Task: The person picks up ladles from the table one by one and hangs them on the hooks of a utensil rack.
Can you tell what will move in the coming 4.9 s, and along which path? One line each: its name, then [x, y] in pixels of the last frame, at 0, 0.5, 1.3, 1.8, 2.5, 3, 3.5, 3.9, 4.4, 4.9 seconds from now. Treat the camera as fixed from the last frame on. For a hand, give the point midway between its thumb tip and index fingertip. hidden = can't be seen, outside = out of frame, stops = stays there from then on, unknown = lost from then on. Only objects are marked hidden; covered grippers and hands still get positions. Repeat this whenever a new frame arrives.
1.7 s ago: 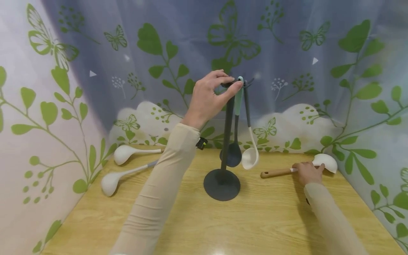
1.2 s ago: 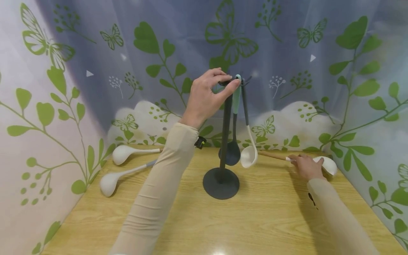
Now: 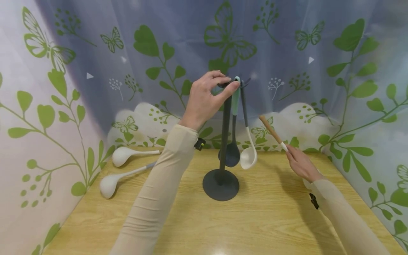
white ladle with wooden handle: [286, 149] [282, 140] [274, 131] [266, 129] [263, 129] [263, 130] [260, 132] [257, 132] [254, 133] [247, 134]
right hand: [281, 148] [276, 141] [269, 131] [262, 130] [259, 131] [259, 131] [256, 133] [254, 135] [249, 137] [241, 138]

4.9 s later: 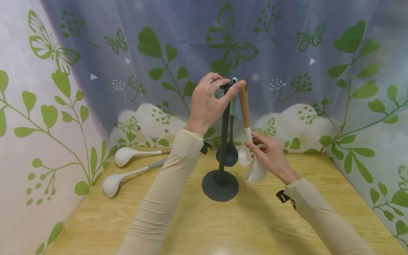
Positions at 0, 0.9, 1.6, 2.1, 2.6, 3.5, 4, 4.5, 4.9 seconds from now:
left hand: [234, 88] [234, 87] [235, 86] [227, 83] [227, 82] [225, 79] [214, 100] [204, 125] [192, 142]
right hand: [243, 139] [242, 131] [247, 91] [236, 83] [232, 84] [230, 86] stops

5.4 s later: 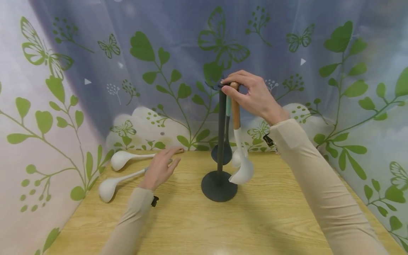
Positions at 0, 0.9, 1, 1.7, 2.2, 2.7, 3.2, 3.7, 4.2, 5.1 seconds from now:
white ladle with grey handle: [131, 176] [131, 176] [131, 176] [135, 174] [136, 173] [136, 174] [139, 169] [149, 159] [161, 153] [171, 140]
left hand: [183, 153] [160, 161] [157, 163] [148, 172] [144, 172] [144, 170] [147, 164] [156, 153] [168, 149] [177, 138]

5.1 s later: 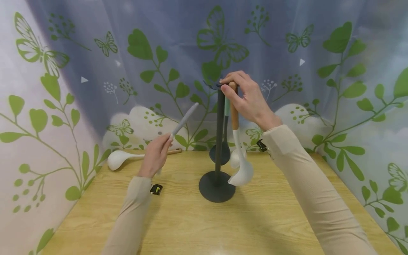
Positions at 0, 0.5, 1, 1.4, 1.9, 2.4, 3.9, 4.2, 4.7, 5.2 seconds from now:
white ladle with grey handle: [168, 140] [173, 130] [178, 122] [183, 118] [184, 118] [189, 122] [202, 123] stops
left hand: [175, 137] [178, 129] [184, 121] [187, 119] [189, 118] [194, 122] [205, 125] [204, 126] [198, 127] [187, 136]

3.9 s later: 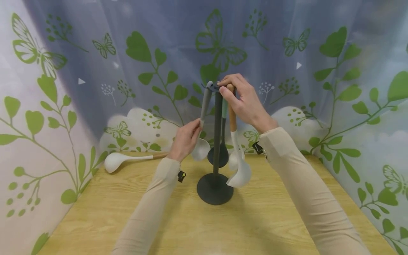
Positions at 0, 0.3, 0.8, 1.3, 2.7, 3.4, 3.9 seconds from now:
left hand: [203, 127] [202, 128] [196, 129] [185, 138] [152, 155] [137, 159] [138, 159]

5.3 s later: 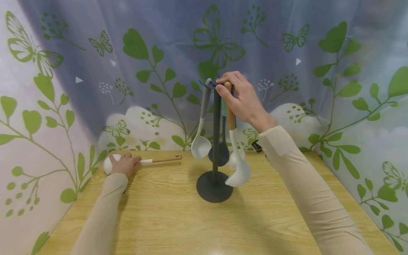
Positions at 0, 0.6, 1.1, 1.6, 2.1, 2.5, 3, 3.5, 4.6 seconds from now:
white ladle with wooden handle: [142, 162] [142, 158] [149, 151] [157, 146] [161, 143] [165, 139] [168, 134] [175, 126] [184, 127]
left hand: [145, 161] [145, 158] [151, 152] [159, 148] [164, 145] [167, 141] [172, 136] [178, 131] [185, 132]

